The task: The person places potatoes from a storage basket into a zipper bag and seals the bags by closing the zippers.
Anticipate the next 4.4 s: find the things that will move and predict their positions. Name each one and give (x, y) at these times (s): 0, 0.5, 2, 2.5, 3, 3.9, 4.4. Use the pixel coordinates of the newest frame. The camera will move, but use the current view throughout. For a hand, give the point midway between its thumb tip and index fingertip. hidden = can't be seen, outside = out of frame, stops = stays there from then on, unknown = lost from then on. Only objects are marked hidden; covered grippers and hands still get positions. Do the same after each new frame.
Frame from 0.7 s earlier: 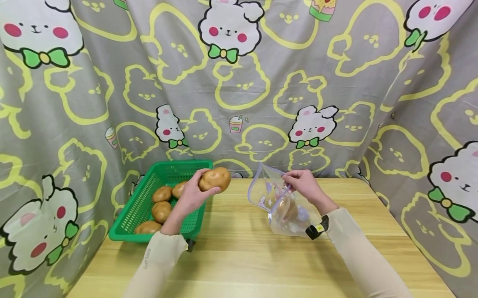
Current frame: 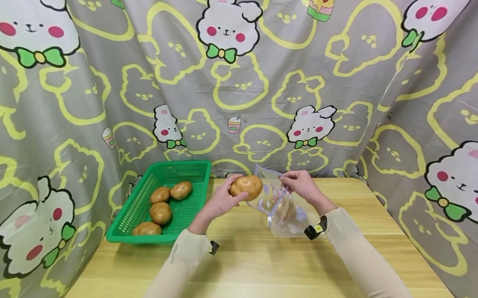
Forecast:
brown potato: (246, 188) (257, 193) hidden hidden hidden hidden hidden
left hand: (246, 184) (257, 192) (253, 186) (225, 188) (184, 202) (157, 217) (157, 214)

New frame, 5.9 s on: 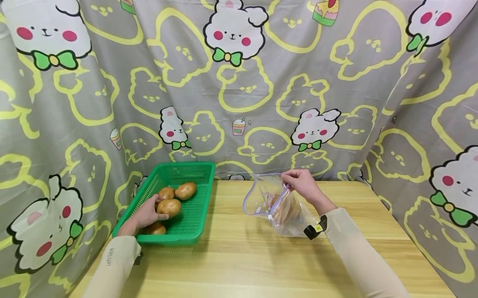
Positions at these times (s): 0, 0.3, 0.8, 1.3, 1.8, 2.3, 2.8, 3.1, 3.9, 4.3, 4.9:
brown potato: (169, 208) (170, 201) (184, 193) (208, 192) (232, 195) (250, 195) (257, 198) (259, 200) (269, 202) hidden hidden
left hand: (165, 210) (167, 200) (181, 194) (206, 194) (230, 196) (249, 196) (256, 197) (256, 198) (256, 189) (251, 191) (218, 198)

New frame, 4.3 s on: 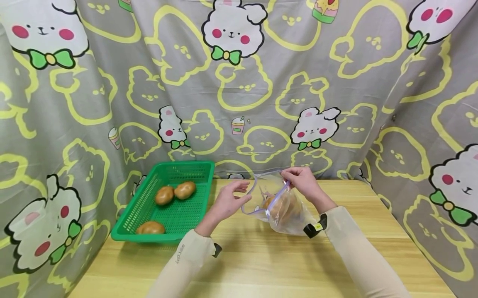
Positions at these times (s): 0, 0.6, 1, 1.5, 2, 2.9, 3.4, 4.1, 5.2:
brown potato: (151, 229) (151, 229) (151, 229) (151, 229) (151, 229) (156, 228) (157, 227) (159, 222) (163, 199)
left hand: (250, 190) (217, 197) (183, 206) (160, 217) (158, 222) (164, 224) (162, 225) (162, 222) (165, 198)

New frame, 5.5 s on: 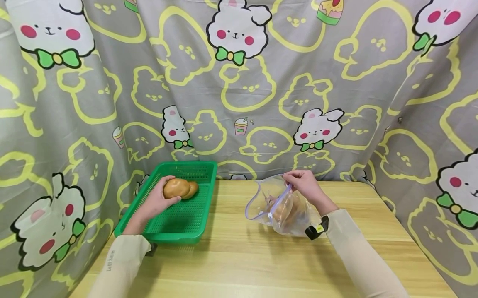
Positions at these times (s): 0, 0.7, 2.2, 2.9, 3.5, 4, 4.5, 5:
brown potato: (176, 189) (229, 189) (265, 199) (268, 206) stops
left hand: (176, 188) (228, 187) (265, 197) (263, 198) (250, 191) (207, 170) (183, 181) (178, 185)
right hand: (284, 178) (286, 177) (287, 174) (287, 173) (290, 171) stops

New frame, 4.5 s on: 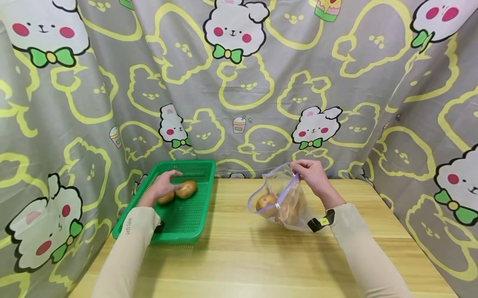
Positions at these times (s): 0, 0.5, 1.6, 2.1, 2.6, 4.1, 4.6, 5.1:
brown potato: (165, 196) (165, 196) (165, 193) (168, 200) (174, 201) (208, 174) (236, 178) (252, 184)
left hand: (181, 181) (176, 184) (167, 194) (170, 197) (175, 201) (211, 174) (237, 179) (254, 182)

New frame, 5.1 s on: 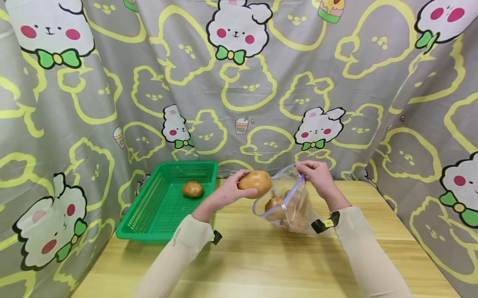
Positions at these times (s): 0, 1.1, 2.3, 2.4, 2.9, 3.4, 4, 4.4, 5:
brown potato: (255, 184) (275, 191) (284, 189) (286, 195) stops
left hand: (257, 182) (273, 189) (272, 189) (273, 188) (264, 184) (226, 166) (205, 174) (198, 180) (195, 186)

